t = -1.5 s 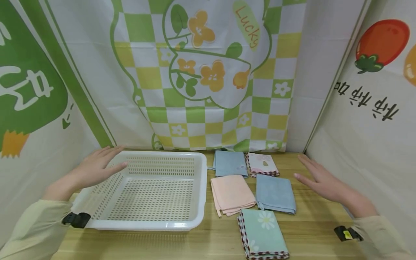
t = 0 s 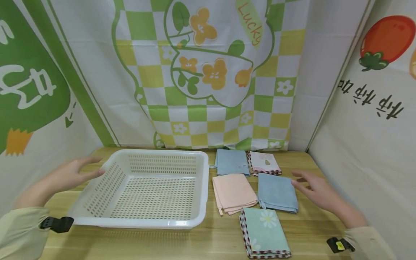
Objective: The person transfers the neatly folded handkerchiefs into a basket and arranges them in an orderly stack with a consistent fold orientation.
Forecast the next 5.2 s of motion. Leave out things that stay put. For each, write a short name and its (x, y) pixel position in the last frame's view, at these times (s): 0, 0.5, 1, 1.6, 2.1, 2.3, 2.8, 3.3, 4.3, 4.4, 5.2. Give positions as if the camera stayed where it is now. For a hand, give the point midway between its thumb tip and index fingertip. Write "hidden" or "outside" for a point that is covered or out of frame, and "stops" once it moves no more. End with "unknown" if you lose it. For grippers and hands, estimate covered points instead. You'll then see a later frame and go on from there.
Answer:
left hand: (101, 163) (98, 168) (96, 172) (95, 176) (95, 179) stops
right hand: (284, 175) (280, 182) (277, 187) (274, 194) (271, 200) (270, 203) (268, 207) (267, 209) (268, 213) stops

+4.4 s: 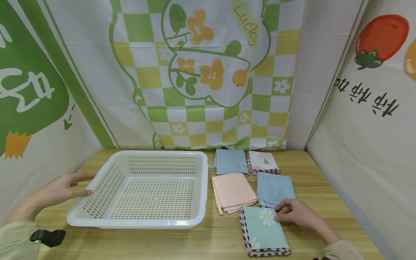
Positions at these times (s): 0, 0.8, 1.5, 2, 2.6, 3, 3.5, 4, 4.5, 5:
mint green daisy handkerchief with checkered trim: (264, 231) (264, 231) (264, 231) (264, 232) (263, 232) (262, 231) (262, 230) (261, 229) (261, 226) (262, 219)
right hand: (267, 212) (267, 214) (267, 214) (267, 215) (267, 215) (265, 213) (263, 209) (261, 208) (260, 205) (261, 198)

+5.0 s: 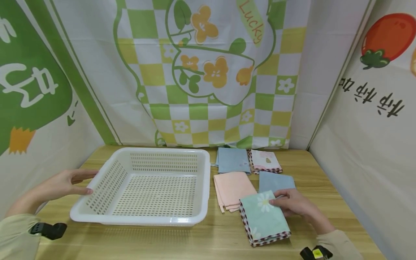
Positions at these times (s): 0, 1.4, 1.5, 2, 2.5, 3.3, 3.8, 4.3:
mint green daisy handkerchief with checkered trim: (264, 218) (268, 207) (268, 206) (266, 201) (263, 196) (257, 186) (252, 180) (248, 175)
right hand: (263, 197) (268, 186) (268, 186) (268, 182) (266, 177) (259, 169) (256, 162) (251, 158)

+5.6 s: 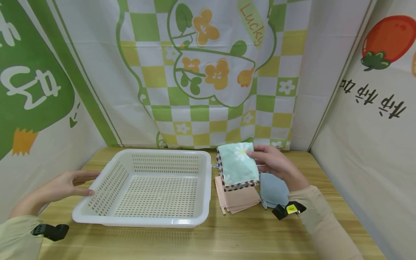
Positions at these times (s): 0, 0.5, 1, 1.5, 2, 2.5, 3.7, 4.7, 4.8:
mint green daisy handkerchief with checkered trim: (238, 166) (232, 163) (225, 162) (217, 163) (210, 164) (206, 164) (192, 166) (185, 167) (185, 167)
right hand: (240, 151) (235, 149) (228, 147) (221, 147) (213, 148) (209, 149) (198, 149) (189, 153) (188, 153)

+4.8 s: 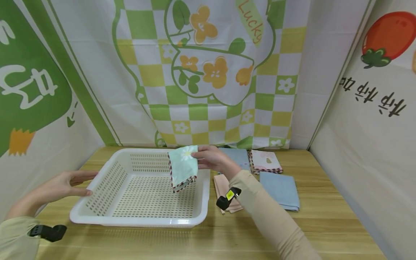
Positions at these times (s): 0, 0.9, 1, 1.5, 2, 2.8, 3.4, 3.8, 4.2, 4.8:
mint green daisy handkerchief with checkered trim: (183, 167) (182, 167) (181, 167) (177, 169) (172, 171) (165, 173) (160, 176) (155, 178) (159, 183) (161, 184)
right hand: (187, 153) (185, 153) (184, 154) (180, 155) (174, 158) (167, 162) (160, 167) (157, 168) (161, 171) (164, 173)

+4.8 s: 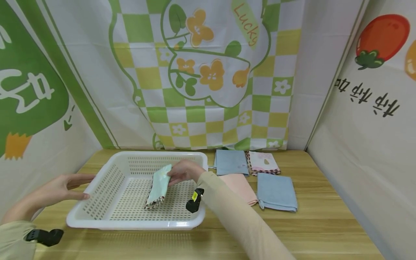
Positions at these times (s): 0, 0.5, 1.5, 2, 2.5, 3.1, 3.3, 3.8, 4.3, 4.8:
right hand: (162, 175) (163, 175) (166, 175) (168, 174) (168, 173) (170, 169) (170, 168) (172, 165) (175, 163) (179, 161)

